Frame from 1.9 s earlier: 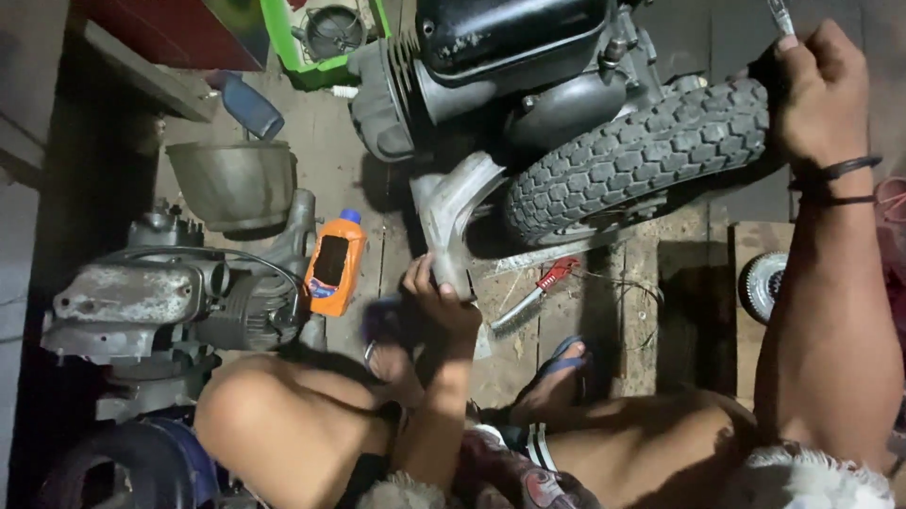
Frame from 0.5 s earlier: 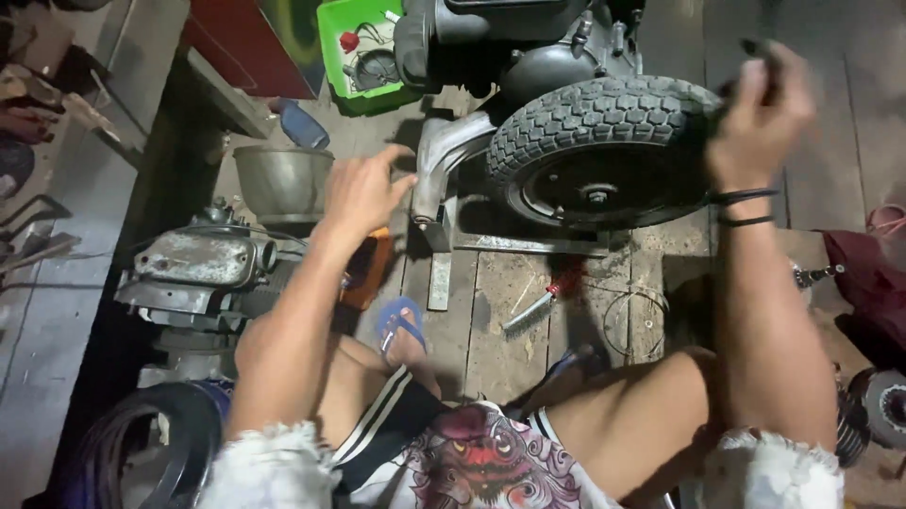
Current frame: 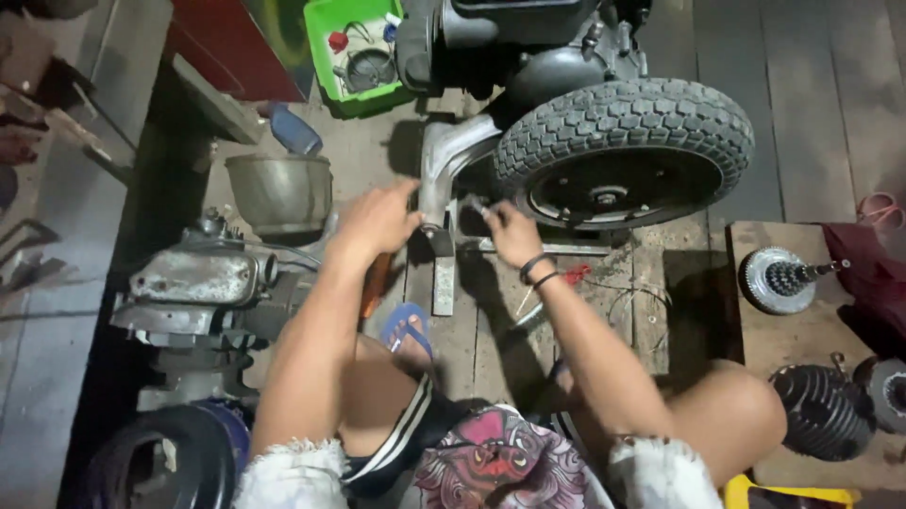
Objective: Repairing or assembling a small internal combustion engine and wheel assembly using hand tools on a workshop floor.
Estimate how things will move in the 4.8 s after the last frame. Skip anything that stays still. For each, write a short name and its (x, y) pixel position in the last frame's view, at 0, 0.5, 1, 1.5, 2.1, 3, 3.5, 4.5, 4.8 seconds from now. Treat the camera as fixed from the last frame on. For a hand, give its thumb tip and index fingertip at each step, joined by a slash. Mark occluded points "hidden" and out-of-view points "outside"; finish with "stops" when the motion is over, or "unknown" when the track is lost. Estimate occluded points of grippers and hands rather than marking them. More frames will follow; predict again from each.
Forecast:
small folded piece of gray sandpaper: (478, 208) (466, 196) (466, 203) (461, 203) (461, 199) (469, 207) (462, 204) (458, 205) (463, 200)
left hand: (416, 218)/(412, 188) (413, 218)/(411, 191) (425, 209)/(420, 178) (424, 207)/(418, 175) (425, 208)/(421, 177) (422, 199)/(421, 174) (421, 194)/(419, 169) stops
right hand: (488, 218)/(489, 216) (468, 205)/(466, 192) (463, 220)/(467, 207) (457, 216)/(455, 211) (457, 211)/(459, 209) (464, 222)/(465, 221) (463, 216)/(463, 216) (459, 214)/(461, 215) (464, 214)/(470, 216)

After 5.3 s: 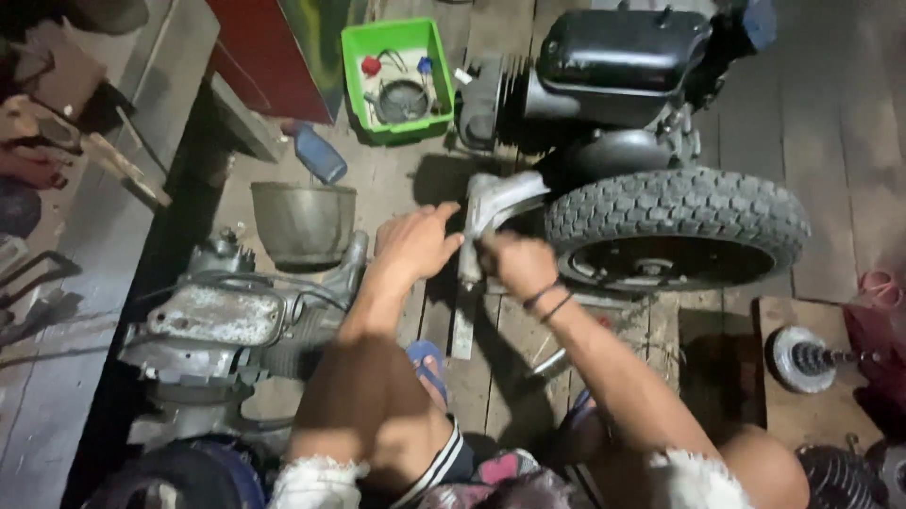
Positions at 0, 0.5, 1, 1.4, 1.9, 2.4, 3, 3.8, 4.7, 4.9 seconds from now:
small folded piece of gray sandpaper: (483, 246) (483, 238) (480, 243) (480, 243) (488, 224) (471, 255) (479, 239) (478, 253) (481, 248) (465, 265)
right hand: (490, 258)/(491, 252) (492, 250)/(494, 243) (492, 252)/(491, 248) (489, 254)/(493, 248) (493, 238)/(498, 232) (482, 263)/(485, 261) (489, 253)/(495, 247) (487, 269)/(491, 270) (485, 260)/(489, 265) (478, 275)/(482, 278)

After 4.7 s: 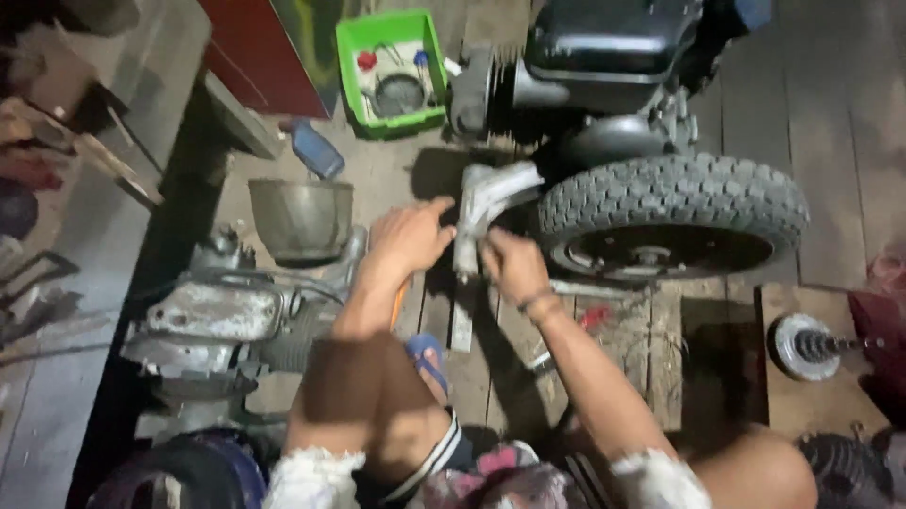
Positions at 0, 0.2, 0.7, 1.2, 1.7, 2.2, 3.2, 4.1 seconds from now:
red-handled wire brush: (571, 336) (571, 336) (571, 336) (571, 336) (571, 336) (571, 336) (571, 336) (561, 360)
small folded piece of gray sandpaper: (481, 240) (466, 258) (480, 261) (475, 257) (481, 242) (470, 243) (459, 238) (447, 237)
left hand: (448, 231)/(446, 203) (448, 230)/(448, 201) (449, 228)/(447, 200) (447, 231)/(448, 204) (446, 230)/(447, 203) (448, 227)/(447, 200) (456, 253)/(462, 228) (450, 254)/(452, 223)
right hand: (485, 253)/(490, 257) (478, 267)/(483, 270) (486, 268)/(489, 264) (483, 267)/(483, 267) (484, 255)/(486, 255) (475, 255)/(477, 254) (521, 379)/(522, 375) (571, 359)/(577, 343)

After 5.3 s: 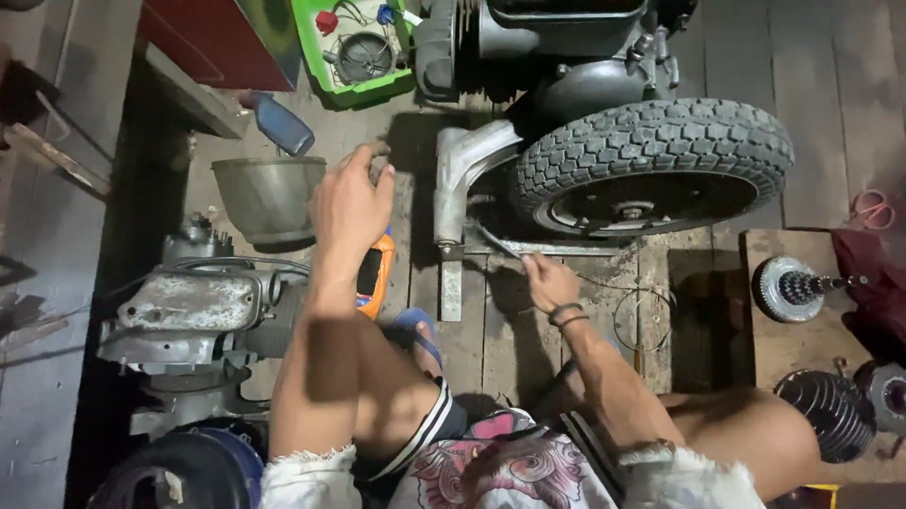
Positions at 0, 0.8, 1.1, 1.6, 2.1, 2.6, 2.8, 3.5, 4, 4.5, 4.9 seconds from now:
red-handled wire brush: (511, 253) (497, 243) (500, 230) (471, 221) (470, 238) (473, 241) (516, 245) (494, 250) (505, 257) (504, 259) (499, 247)
small folded piece of gray sandpaper: (378, 168) (385, 171) (390, 177) (396, 174) (387, 163) (385, 153) (383, 155) (383, 151) (383, 147) (387, 154) (384, 146)
left hand: (386, 173)/(383, 154) (395, 176)/(390, 158) (400, 179)/(395, 160) (404, 180)/(404, 157) (405, 159)/(394, 147) (408, 147)/(386, 136) stops
right hand: (526, 259)/(531, 267) (505, 250)/(505, 259) (514, 236)/(507, 244) (486, 229)/(487, 235) (484, 245)/(497, 256) (493, 248)/(508, 246) (534, 247)/(554, 260) (503, 253)/(508, 253) (521, 262)/(530, 268) (519, 266)/(527, 273) (523, 249)/(534, 254)

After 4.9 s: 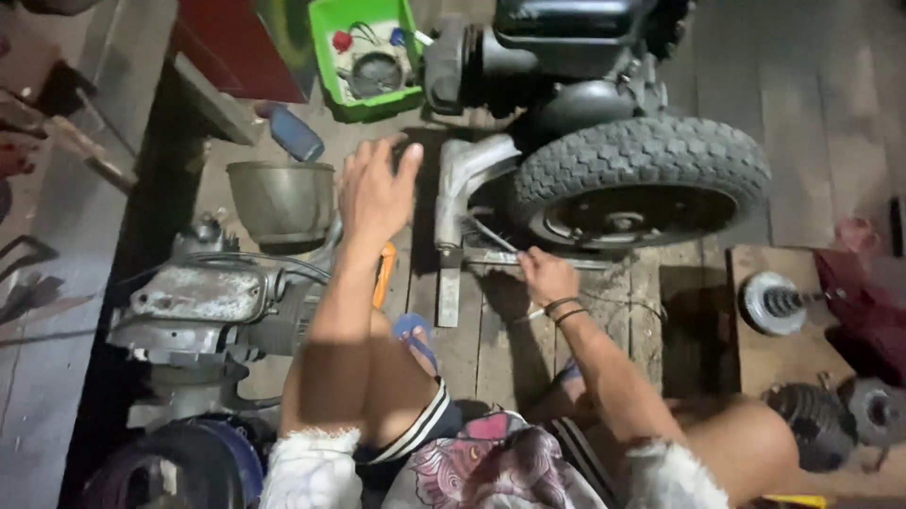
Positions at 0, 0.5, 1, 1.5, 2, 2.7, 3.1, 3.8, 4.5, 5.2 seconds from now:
red-handled wire brush: (504, 246) (519, 245) (512, 235) (481, 230) (463, 218) (506, 250) (531, 257) (472, 242) (504, 246) (485, 241)
small folded piece of gray sandpaper: (399, 151) (384, 144) (377, 144) (388, 141) (367, 146) (374, 151) (375, 150) (397, 155) (387, 154) (406, 157)
left hand: (419, 148)/(399, 146) (402, 141)/(385, 138) (392, 136)/(380, 137) (403, 137)/(387, 139) (382, 140)/(370, 141) (389, 144)/(375, 147) (391, 144)/(376, 147) (416, 151)/(402, 151) (403, 147)/(388, 152) (423, 154)/(412, 149)
right hand: (522, 258)/(532, 264) (544, 257)/(564, 265) (535, 247)/(555, 252) (508, 240)/(527, 241) (485, 226)/(507, 230) (530, 255)/(550, 258) (548, 262)/(566, 265) (492, 251)/(498, 256) (517, 261)/(519, 259) (496, 261)/(495, 258)

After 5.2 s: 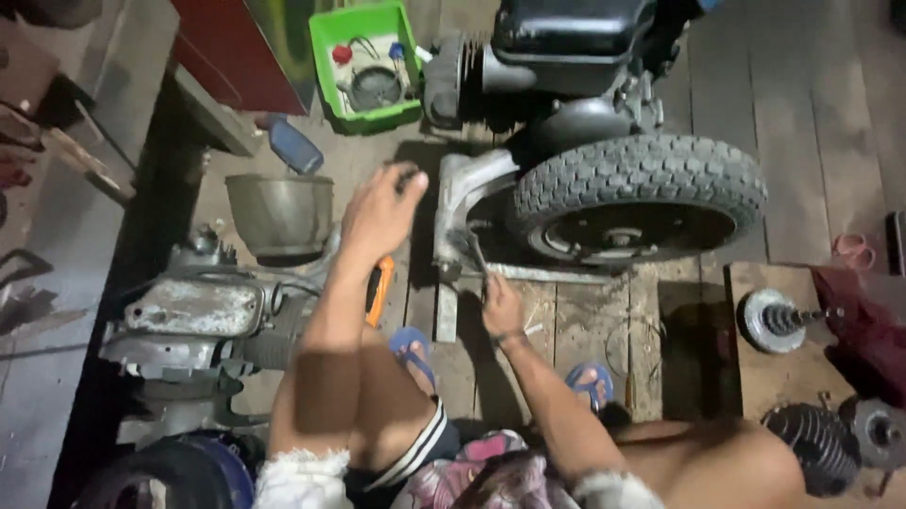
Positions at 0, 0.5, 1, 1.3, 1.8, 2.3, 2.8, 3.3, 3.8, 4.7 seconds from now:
red-handled wire brush: (480, 262) (513, 270) (476, 221) (477, 225) (479, 222) (487, 264) (484, 220) (462, 226) (476, 223) (486, 204)
left hand: (422, 178)/(411, 172) (424, 192)/(411, 178) (423, 188)/(411, 169) (423, 183)/(413, 167) (427, 183)/(419, 168) (427, 178)/(418, 164) (427, 177)/(418, 163) (431, 173)/(420, 159) (425, 167)/(422, 157) (421, 174)/(417, 164)
right hand: (490, 282)/(489, 279) (518, 319)/(522, 286) (485, 263)/(484, 234) (489, 269)/(487, 242) (488, 262)/(489, 237) (501, 306)/(499, 278) (504, 272)/(493, 237) (489, 283)/(474, 246) (503, 278)/(485, 241) (482, 250)/(488, 227)

